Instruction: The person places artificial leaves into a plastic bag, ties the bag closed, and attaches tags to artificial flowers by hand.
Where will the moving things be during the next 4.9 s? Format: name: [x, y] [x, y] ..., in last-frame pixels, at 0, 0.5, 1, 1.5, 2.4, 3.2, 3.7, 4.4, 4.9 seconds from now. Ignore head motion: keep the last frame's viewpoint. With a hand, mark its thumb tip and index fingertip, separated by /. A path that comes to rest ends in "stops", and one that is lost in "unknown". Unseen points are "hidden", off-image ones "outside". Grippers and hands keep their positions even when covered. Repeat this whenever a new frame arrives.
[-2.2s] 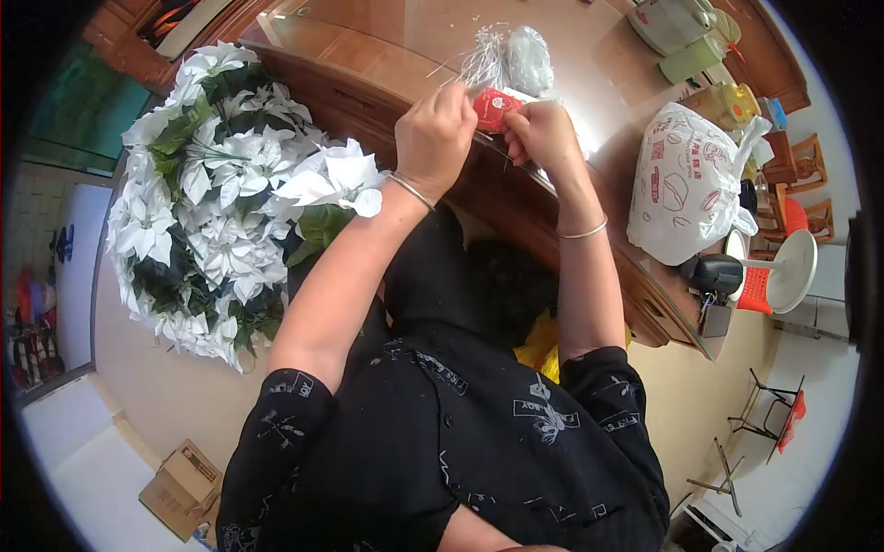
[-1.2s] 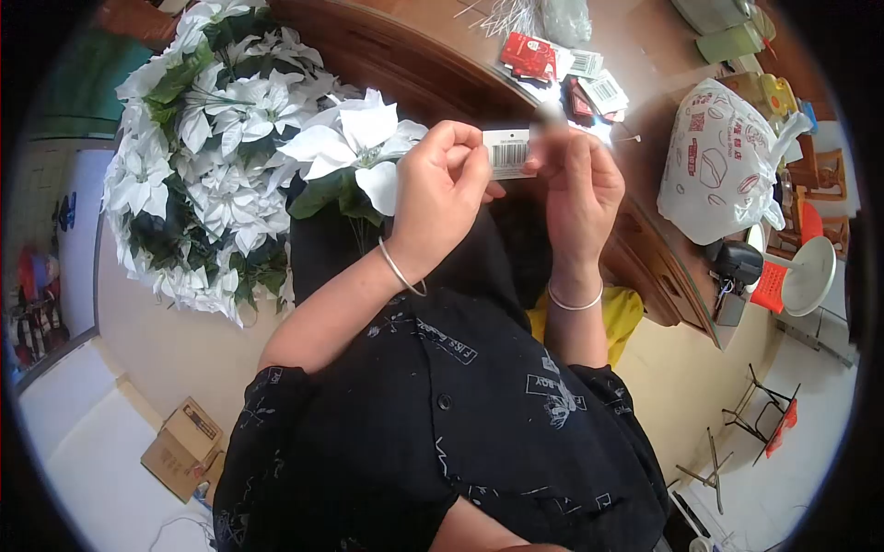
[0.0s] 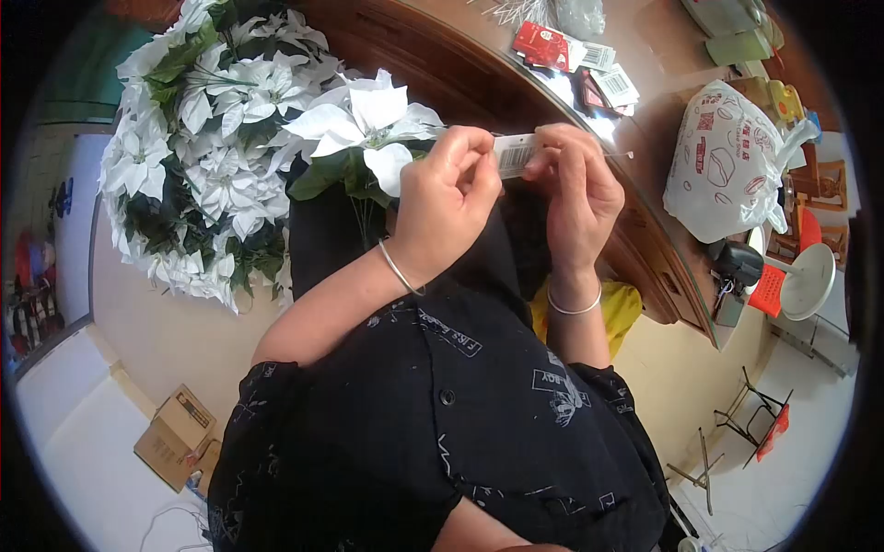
red and white barcode tag: [514, 155] [489, 209] [417, 264] [402, 289] [407, 272] [393, 254] [383, 260] [370, 260] [361, 260]
thin plastic tag fastener: [615, 155] [561, 194] [481, 224] [403, 263] [394, 234] [376, 215] [363, 220] [353, 229] [354, 231]
left hand: [489, 159]/[491, 148] [465, 222]/[470, 207] [408, 260]/[413, 253] [391, 264]/[393, 260] [377, 220]/[368, 227] [351, 227]/[346, 220] [349, 231]/[346, 214] [344, 229]/[347, 225] [341, 236]/[340, 227]
right hand: [567, 149]/[544, 136] [518, 194]/[497, 186] [434, 241]/[425, 241] [404, 270]/[407, 270] [403, 243]/[404, 243] [387, 224]/[389, 222] [376, 227]/[379, 227] [363, 232]/[366, 228] [363, 238]/[365, 228]

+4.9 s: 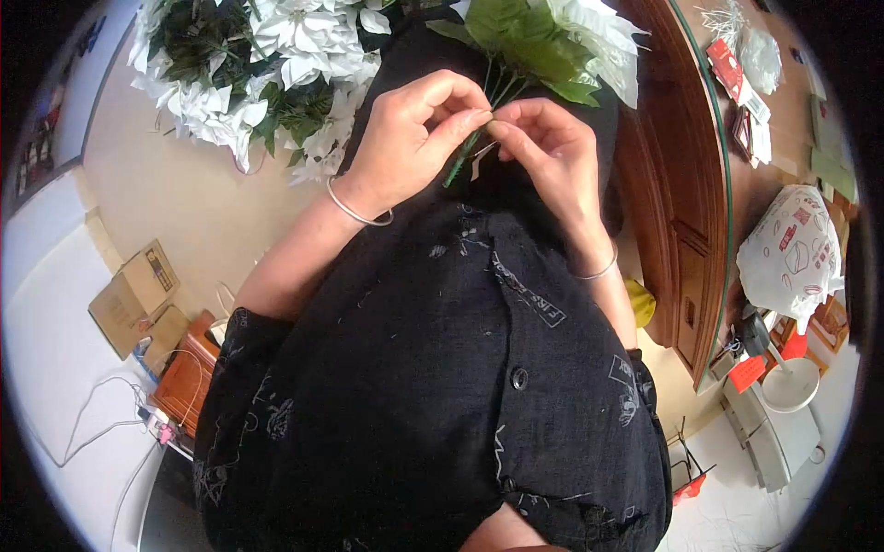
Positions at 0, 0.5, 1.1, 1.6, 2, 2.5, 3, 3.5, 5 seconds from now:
thin plastic tag fastener: [492, 117] [503, 124] [508, 123] [506, 119] [507, 115] [512, 123] [507, 117] [502, 110] [504, 129]
left hand: [477, 116]/[479, 105] [490, 128]/[496, 115] [495, 126]/[503, 112] [490, 119]/[498, 108] [489, 121]/[503, 109] [498, 128]/[504, 115] [491, 121]/[497, 110] [492, 119]/[496, 110] [492, 132]/[499, 122]
right hand: [496, 130]/[501, 122] [508, 132]/[506, 121] [499, 141]/[501, 134] [502, 128]/[503, 120] [518, 122]/[515, 101] [510, 130]/[496, 100] [503, 137]/[495, 91] [510, 126]/[511, 113] [508, 136]/[507, 136]

